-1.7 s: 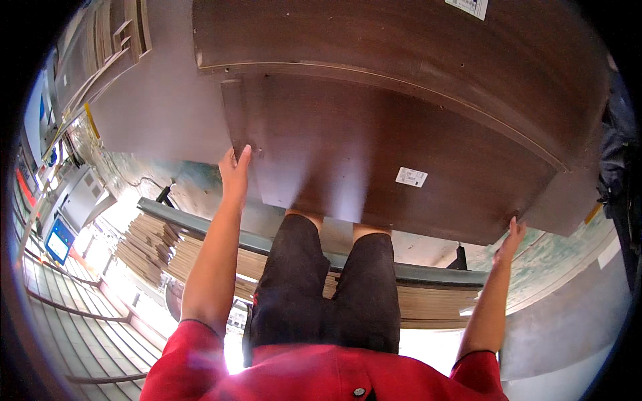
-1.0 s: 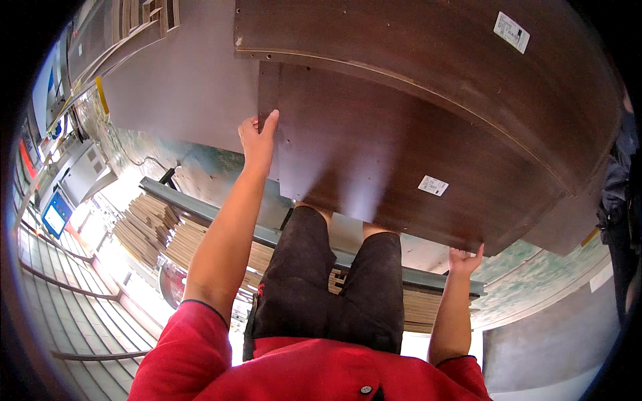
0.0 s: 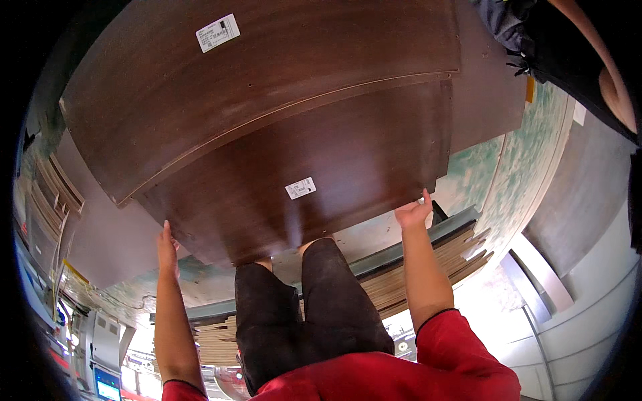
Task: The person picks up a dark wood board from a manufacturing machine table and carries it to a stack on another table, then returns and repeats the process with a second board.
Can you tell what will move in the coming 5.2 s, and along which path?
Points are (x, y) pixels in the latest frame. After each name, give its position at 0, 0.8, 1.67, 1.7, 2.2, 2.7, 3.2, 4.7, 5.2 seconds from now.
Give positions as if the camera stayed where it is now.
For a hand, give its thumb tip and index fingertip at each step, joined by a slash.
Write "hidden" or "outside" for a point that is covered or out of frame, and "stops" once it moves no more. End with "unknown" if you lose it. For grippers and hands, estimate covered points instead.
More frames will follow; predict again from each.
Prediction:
large dark wood board with white label: (246, 55) (250, 53) (292, 170) (292, 169) (293, 167) (295, 172) (293, 168) (294, 170) (289, 172)
large dark wood board with white label: hidden hidden (242, 47) (242, 47) (242, 47) (242, 47) (242, 47) (231, 50) (224, 48)
left hand: (166, 225)/(172, 230) (112, 179)/(112, 186) (192, 256)/(188, 259) (192, 256)/(188, 259) (195, 254)/(195, 259) (200, 253)/(195, 258) (199, 244)/(189, 251) (116, 163)/(110, 163) (116, 165)/(109, 165)
right hand: (424, 189)/(410, 179) (444, 45)/(456, 52) (447, 159)/(445, 162) (448, 158)/(446, 160) (445, 155)/(455, 152) (397, 197)/(385, 197) (400, 187)/(387, 191) (398, 189)/(385, 193) (393, 187)/(384, 193)

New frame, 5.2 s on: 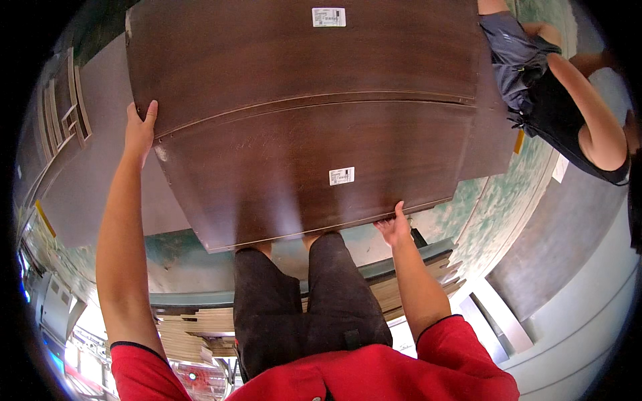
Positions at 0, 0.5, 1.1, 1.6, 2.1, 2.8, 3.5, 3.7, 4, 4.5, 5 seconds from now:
left hand: (155, 100)/(141, 100) (150, 100)/(139, 104) (152, 103)/(140, 106) (154, 104)/(141, 111) (159, 120)/(149, 129) (165, 144)/(159, 157) (173, 140)/(161, 155) (167, 139)/(151, 151) (164, 133)/(152, 140) (160, 137)/(147, 145) (169, 224)/(158, 222)
right hand: (400, 200)/(387, 207) (472, 78)/(486, 81) (464, 84)/(478, 80) (467, 91)/(482, 93) (464, 100)/(469, 104) (465, 110)/(472, 114) (469, 107)/(479, 110) (468, 102)/(477, 101) (464, 103)/(472, 100) (463, 104)/(473, 102) (422, 244)/(433, 231)

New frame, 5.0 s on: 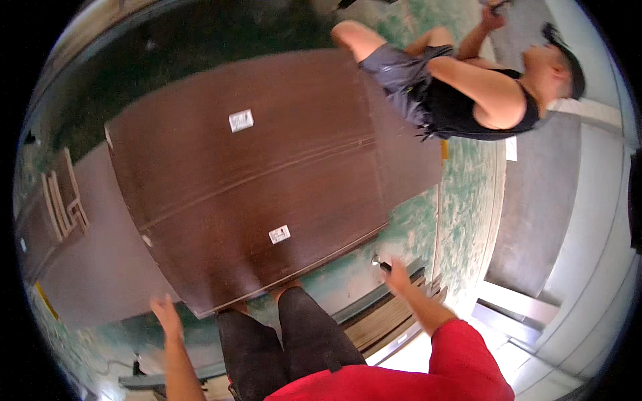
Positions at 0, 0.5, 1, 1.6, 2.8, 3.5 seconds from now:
left hand: (166, 297)/(156, 297) (190, 320)/(190, 318) (216, 346)/(219, 352) (208, 342)/(209, 345) (205, 376)/(207, 372) (171, 381)/(169, 378)
right hand: (382, 272)/(390, 258) (332, 341)/(322, 344) unknown

